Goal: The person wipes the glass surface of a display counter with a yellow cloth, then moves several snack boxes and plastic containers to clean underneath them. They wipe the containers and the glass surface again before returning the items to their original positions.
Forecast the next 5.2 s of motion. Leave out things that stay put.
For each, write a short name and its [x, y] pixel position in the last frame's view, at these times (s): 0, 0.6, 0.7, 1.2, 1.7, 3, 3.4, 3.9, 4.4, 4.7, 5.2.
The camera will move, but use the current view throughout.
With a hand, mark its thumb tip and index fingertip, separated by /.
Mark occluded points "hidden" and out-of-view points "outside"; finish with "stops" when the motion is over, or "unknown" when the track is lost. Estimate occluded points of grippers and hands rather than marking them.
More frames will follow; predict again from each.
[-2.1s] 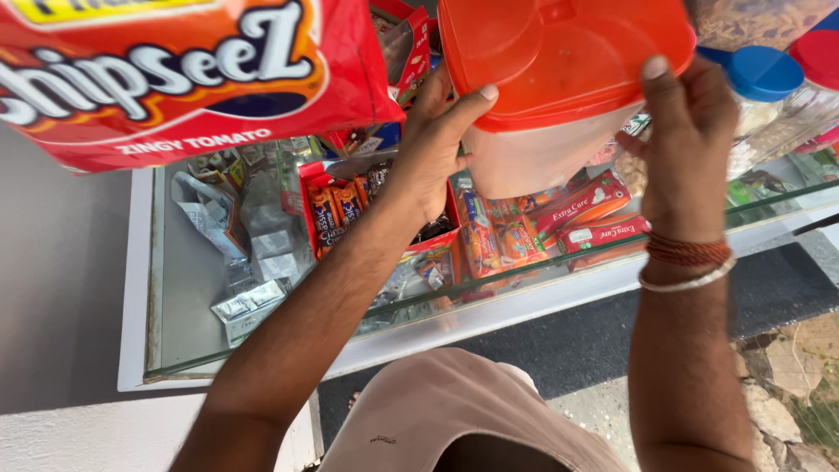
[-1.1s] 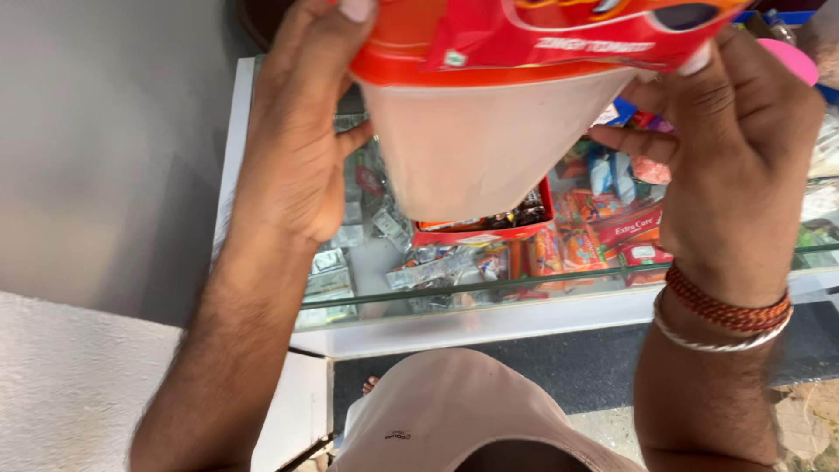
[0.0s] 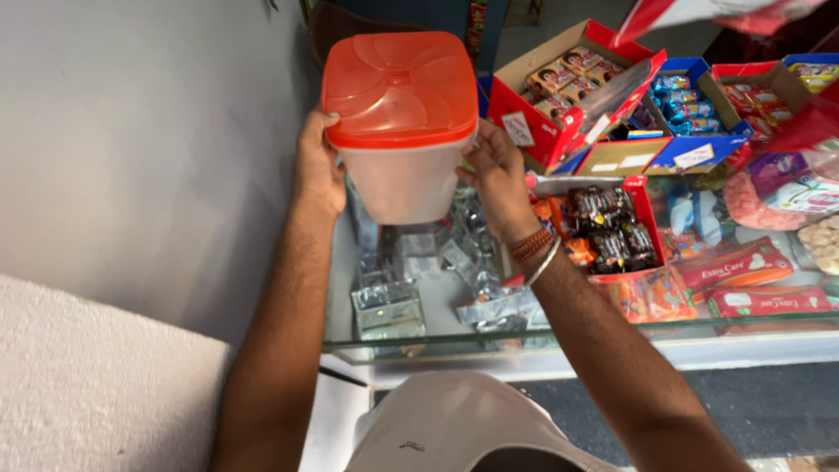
translucent container with orange lid: [400, 128] [386, 91] [382, 86] [359, 78] [347, 77] [352, 84] [350, 74] [351, 83] [359, 75] [350, 97] [350, 97]
left hand: [331, 115]/[339, 96] [324, 60]/[335, 56] [321, 55]/[330, 53] [294, 44]/[312, 42] [282, 44]/[301, 40] [299, 48]/[301, 61] [299, 59]/[304, 74] [295, 70]/[313, 80] [347, 117]/[332, 122] [438, 138]/[428, 130] [646, 144]/[622, 123]
right hand: [470, 148]/[465, 123] [442, 92]/[438, 79] [436, 86]/[434, 72] [405, 85]/[409, 61] [403, 89]/[400, 61] [405, 119]/[405, 83] [395, 128]/[406, 96] [395, 132]/[407, 106] [405, 149]/[411, 121] [451, 134]/[456, 108] [669, 141]/[667, 119]

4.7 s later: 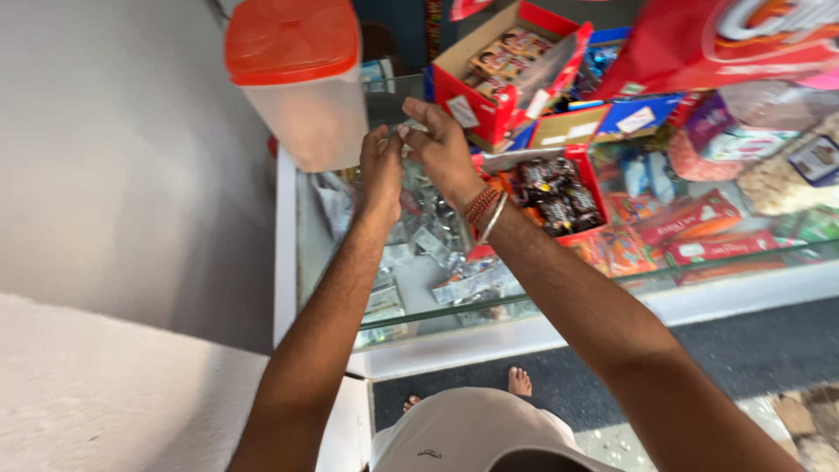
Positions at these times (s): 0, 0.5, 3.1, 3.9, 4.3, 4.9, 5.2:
clear square container with blue lid: hidden outside outside [697, 156] [703, 157] [676, 153] [676, 153]
left hand: [396, 135]/[387, 127] [597, 125]/[575, 105] outside [694, 187]/[680, 164] [678, 197]/[664, 178] [477, 225]/[463, 214] [452, 242]/[439, 215]
right hand: [405, 131]/[408, 104] [618, 121]/[616, 99] outside [764, 164]/[743, 160] [760, 165]/[769, 154] [605, 211]/[609, 196] [548, 243]/[549, 225]

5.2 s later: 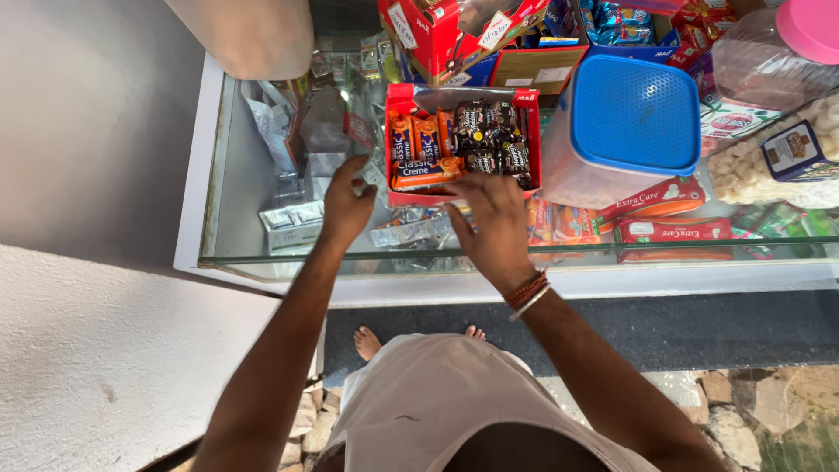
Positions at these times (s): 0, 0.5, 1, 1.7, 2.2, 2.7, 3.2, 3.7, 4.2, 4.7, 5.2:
red snack box of orange and dark packets: [461, 144] [471, 136] [475, 141] [459, 145] [467, 148] [373, 122] outside outside outside outside outside
left hand: [374, 188]/[364, 156] [409, 192]/[393, 145] [446, 213]/[433, 185] [413, 233]/[403, 187] [393, 148]/[401, 148] [262, 138]/[286, 127] outside outside outside outside outside
right hand: [449, 206]/[452, 187] [448, 184]/[456, 173] [452, 184]/[461, 178] [461, 183]/[471, 174] [540, 178]/[529, 174] [489, 170]/[475, 146] outside outside outside outside outside

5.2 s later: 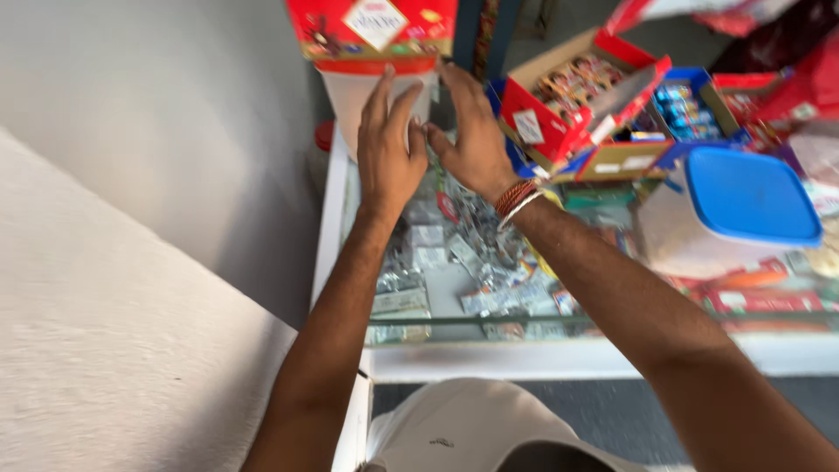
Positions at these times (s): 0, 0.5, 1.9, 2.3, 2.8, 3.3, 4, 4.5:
clear square container with blue lid: [730, 212] [730, 212] [667, 198] [658, 200] [669, 205] [654, 211] [712, 197] [695, 209]
yellow cloth: [548, 229] [553, 226] [751, 171] [731, 173] [743, 164] [728, 159] [705, 178] [726, 163]
left hand: [414, 126]/[416, 88] [534, 238]/[536, 210] [640, 171]/[631, 152] [630, 158]/[629, 149] [650, 157]/[654, 148] [640, 152]/[634, 154] [669, 192]/[628, 164] [673, 187]/[645, 165]
right hand: [433, 132]/[446, 69] [547, 241]/[554, 212] [722, 182]/[740, 173] [705, 169]/[721, 150] [717, 177]/[709, 156] [687, 169]/[683, 148] [678, 201]/[661, 179] [690, 168]/[677, 149]

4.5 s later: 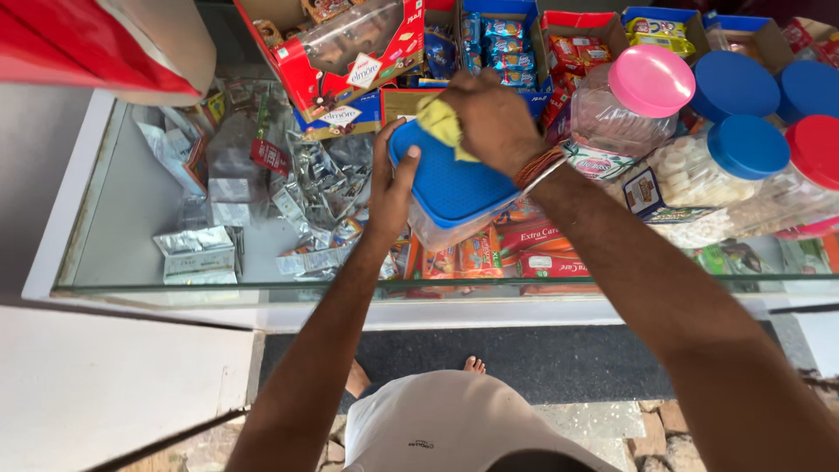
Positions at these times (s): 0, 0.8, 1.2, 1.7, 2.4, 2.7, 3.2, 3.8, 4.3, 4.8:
clear square container with blue lid: [455, 177] [471, 183] [469, 192] [471, 187] [471, 178] [486, 182] [481, 190] [476, 193] [486, 189] [482, 180]
yellow cloth: [443, 123] [514, 153] [451, 124] [476, 123] [399, 150] [406, 163] [483, 115] [426, 152] [427, 177] [458, 227]
left hand: [414, 150]/[403, 121] [420, 151]/[423, 129] [415, 151]/[420, 129] [403, 142]/[417, 130] [391, 143]/[398, 126] [406, 147]/[417, 130] [420, 145]/[432, 130] [410, 144]/[424, 129] [416, 135]/[438, 132] [443, 122]/[457, 120]
right hand: [464, 128]/[445, 103] [524, 148]/[527, 131] [464, 120]/[450, 88] [492, 110]/[485, 96] [418, 154]/[411, 132] [430, 169]/[422, 144] [502, 125]/[497, 99] [444, 152]/[439, 133] [438, 180]/[434, 158] [474, 226]/[464, 216]

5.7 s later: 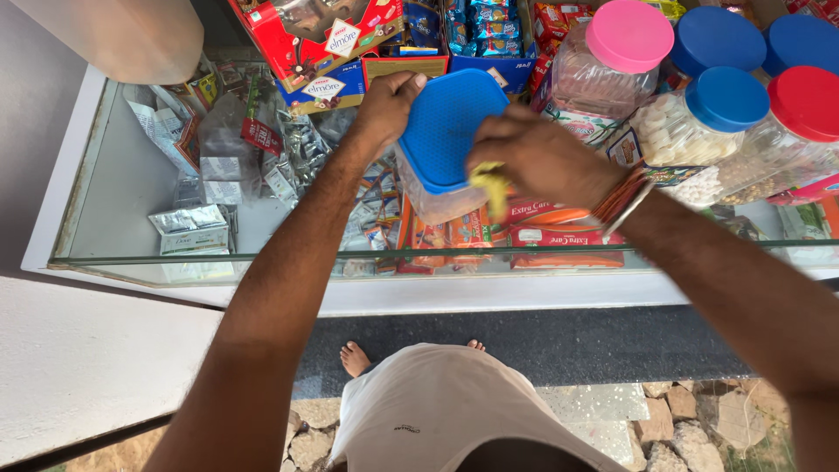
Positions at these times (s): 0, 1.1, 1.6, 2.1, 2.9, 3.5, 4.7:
clear square container with blue lid: [452, 142] [454, 142] [448, 153] [452, 146] [452, 152] stops
yellow cloth: [490, 186] [440, 180] [488, 192] [405, 174] [485, 127] [429, 95] [460, 100]
left hand: [424, 78]/[432, 94] [433, 77]/[430, 89] [456, 81]/[439, 90] [423, 52]/[435, 75] [435, 60]/[440, 92] [419, 49]/[427, 91] [421, 49]/[437, 90]
right hand: [508, 193]/[479, 172] [449, 178]/[427, 165] [498, 194]/[469, 180] [414, 171]/[395, 160] [510, 122]/[520, 117] [442, 93]/[432, 71] [480, 95]/[484, 77]

